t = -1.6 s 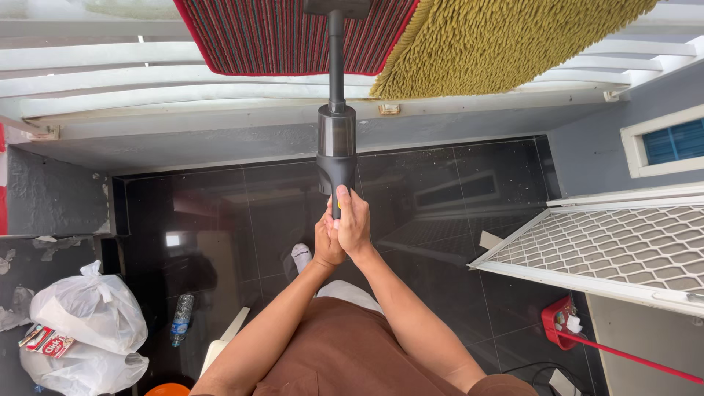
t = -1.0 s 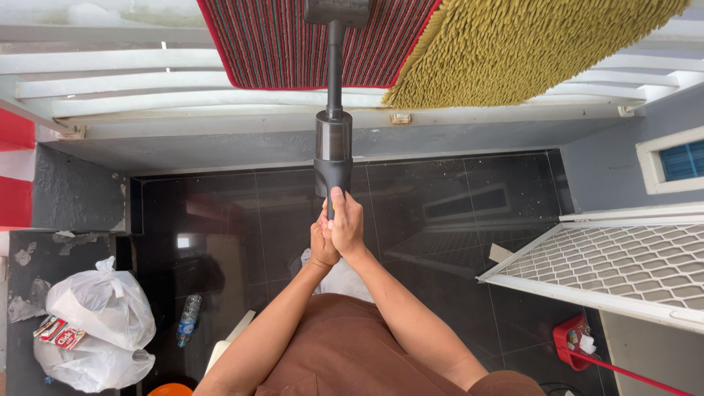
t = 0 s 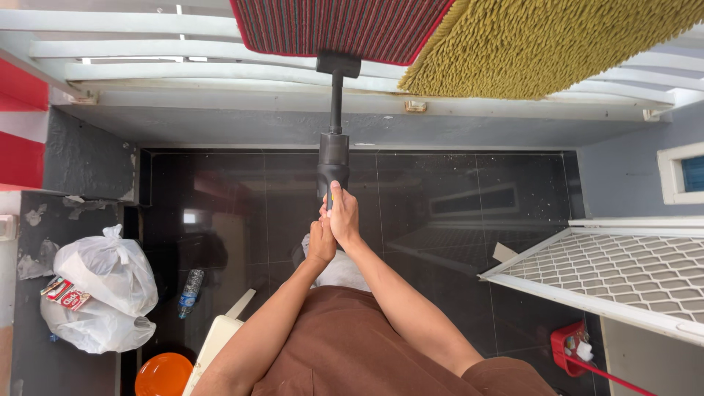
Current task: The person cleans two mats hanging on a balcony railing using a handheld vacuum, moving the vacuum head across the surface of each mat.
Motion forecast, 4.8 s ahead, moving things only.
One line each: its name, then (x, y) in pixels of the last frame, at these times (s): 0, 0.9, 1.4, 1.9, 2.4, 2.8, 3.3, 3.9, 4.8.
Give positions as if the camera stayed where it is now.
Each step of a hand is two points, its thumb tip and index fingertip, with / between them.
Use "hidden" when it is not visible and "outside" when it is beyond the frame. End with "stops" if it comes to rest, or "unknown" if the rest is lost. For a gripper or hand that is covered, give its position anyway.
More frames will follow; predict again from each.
dark gray handheld vacuum: (333, 154) (332, 145) (323, 124) (316, 98) (319, 102) (313, 125) (309, 138) (303, 155) (287, 140)
left hand: (328, 213)/(336, 235) (331, 224)/(341, 219) (318, 204)/(328, 222) (297, 185)/(311, 184) (300, 192)/(311, 208) (306, 205)/(319, 199) (303, 205)/(313, 224) (298, 215)/(310, 236) (284, 209)/(300, 222)
right hand: (336, 181)/(327, 203) (341, 190)/(331, 214) (325, 170)/(316, 195) (305, 143)/(293, 169) (307, 151)/(296, 176) (308, 170)/(301, 194) (307, 174)/(300, 197) (301, 184)/(295, 207) (281, 177)/(278, 200)

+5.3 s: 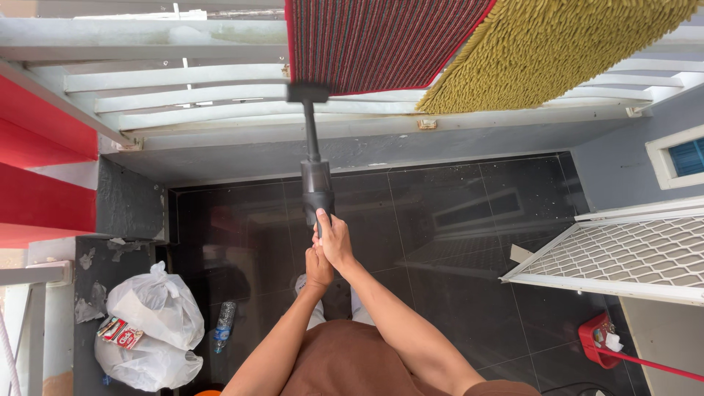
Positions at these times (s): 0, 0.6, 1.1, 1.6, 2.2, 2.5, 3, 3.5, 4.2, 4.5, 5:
dark gray handheld vacuum: (316, 179) (305, 153) (322, 189) (430, 105) (469, 66) (452, 57) (388, 42) (467, 76) (354, 78) (414, 72) (520, 83)
left hand: (321, 240)/(332, 249) (304, 224)/(318, 226) (314, 242)/(327, 257) (409, 179)/(418, 200) (454, 134)/(462, 150) (431, 116)/(444, 149) (397, 111)/(408, 140) (447, 140)/(444, 172) (355, 151)/(368, 178) (410, 145)/(418, 172) (500, 146)/(501, 174)
right hand: (320, 209)/(317, 231) (305, 191)/(302, 214) (320, 211)/(315, 234) (433, 142)/(412, 163) (478, 106)/(449, 118) (441, 93)/(414, 105) (398, 82)/(378, 103) (462, 111)/(439, 123) (360, 120)/(343, 142) (428, 112)/(400, 134) (530, 117)/(499, 135)

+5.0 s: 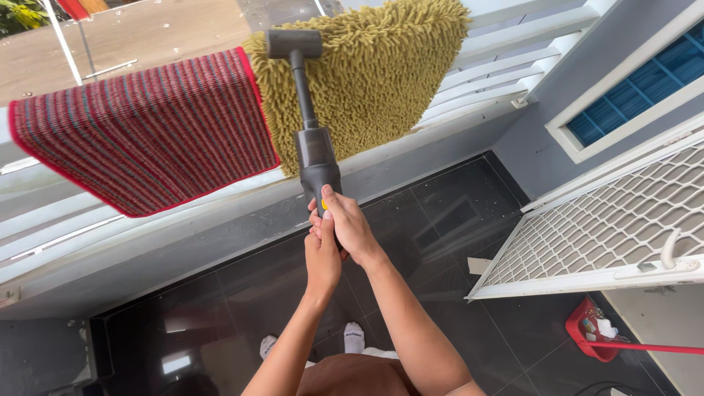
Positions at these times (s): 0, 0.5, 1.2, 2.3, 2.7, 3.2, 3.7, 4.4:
dark gray handheld vacuum: (315, 151) (371, 123) (410, 77) (418, 108) (434, 108) (318, 155) (356, 149) (442, 118)
left hand: (326, 215)/(341, 242) (368, 187)/(372, 213) (403, 133)/(406, 163) (434, 162)/(439, 190) (441, 161)/(443, 192) (326, 219)/(345, 241) (355, 208)/(368, 224) (435, 170)/(443, 192)
right hand: (328, 187)/(311, 210) (379, 156)/(357, 175) (411, 100)/(391, 122) (441, 133)/(422, 155) (447, 132)/(429, 153) (327, 188)/(316, 214) (363, 181)/(351, 200) (449, 138)/(434, 157)

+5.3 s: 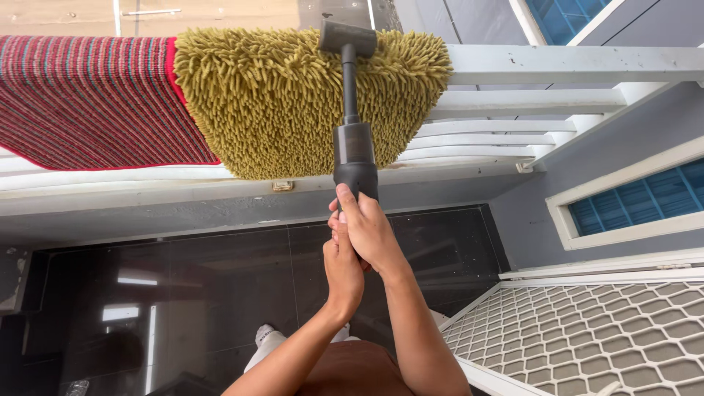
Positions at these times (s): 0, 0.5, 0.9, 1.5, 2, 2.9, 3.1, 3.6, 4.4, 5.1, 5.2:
dark gray handheld vacuum: (353, 147) (245, 154) (257, 160) (352, 159) (382, 137) (316, 154) (248, 159) (189, 155) (413, 130) (234, 144) (210, 153)
left hand: (338, 220)/(362, 250) (260, 226)/(282, 259) (276, 221)/(298, 240) (344, 203)/(369, 229) (357, 171)/(379, 192) (301, 197)/(324, 211) (234, 206)/(261, 217) (176, 216)/(202, 230) (400, 163)/(402, 185) (220, 193)/(240, 212) (193, 204)/(215, 223)
right hand: (343, 184)/(334, 209) (251, 192)/(244, 220) (279, 201)/(252, 208) (377, 190)/(360, 202) (388, 159)/(392, 143) (329, 176)/(342, 148) (265, 181)/(278, 148) (203, 185)/(227, 143) (417, 152)/(434, 135) (250, 169)/(269, 141) (226, 180)/(249, 149)

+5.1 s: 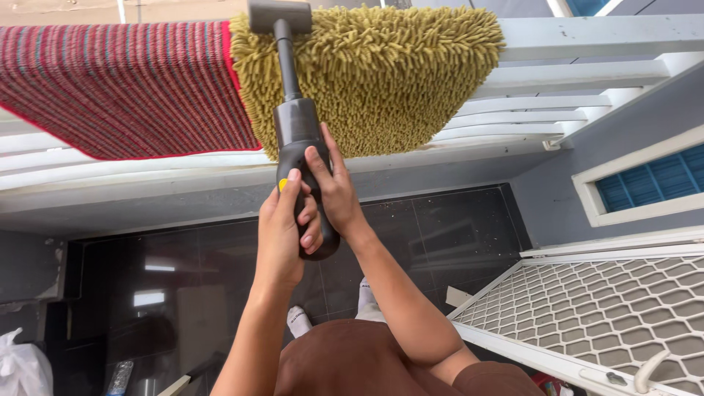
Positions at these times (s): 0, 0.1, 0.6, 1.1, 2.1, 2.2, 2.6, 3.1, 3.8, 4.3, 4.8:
dark gray handheld vacuum: (297, 125) (275, 135) (312, 159) (445, 151) (345, 130) (314, 143) (289, 162) (448, 148) (413, 121) (299, 162) (267, 197)
left hand: (290, 174)/(307, 193) (265, 186)/(284, 205) (312, 214)/(308, 239) (433, 192)/(423, 215) (359, 177)/(362, 201) (329, 190)/(334, 215) (306, 212)/(313, 241) (444, 192)/(434, 218) (420, 164)/(415, 188) (306, 214)/(305, 241) (266, 253)/(264, 275)
right hand: (312, 151)/(322, 124) (290, 162)/(303, 132) (323, 190)/(340, 155) (446, 177)/(459, 154) (358, 154)/(356, 125) (331, 167)/(329, 136) (309, 185)/(311, 153) (453, 174)/(462, 148) (423, 143)/(424, 120) (311, 190)/(320, 154) (273, 229)/(292, 189)

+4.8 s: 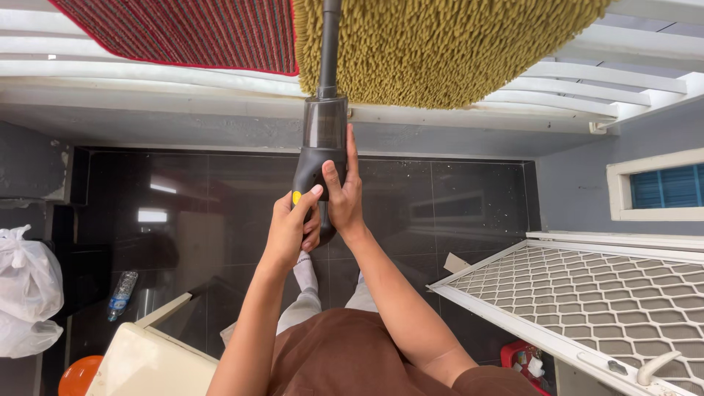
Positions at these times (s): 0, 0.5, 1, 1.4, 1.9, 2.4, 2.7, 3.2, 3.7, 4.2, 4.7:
dark gray handheld vacuum: (326, 128) (317, 149) (313, 158) (312, 165) (313, 173) (312, 170) (313, 173) (317, 168) (345, 166) (354, 153) (339, 176)
left hand: (317, 187)/(309, 209) (306, 207)/(299, 228) (304, 213)/(298, 233) (305, 216)/(298, 236) (304, 217)/(296, 235) (304, 209)/(297, 225) (306, 210)/(299, 226) (309, 201)/(304, 214) (348, 229)/(342, 239) (353, 217)/(346, 227) (337, 228)/(332, 239)
right hand: (328, 163)/(350, 126) (317, 184)/(342, 149) (312, 192)/(338, 158) (313, 196)/(337, 166) (312, 199)/(334, 175) (312, 192)/(332, 171) (314, 194)/(332, 174) (317, 187)/(335, 171) (354, 201)/(368, 169) (360, 187)/(377, 154) (344, 204)/(359, 176)

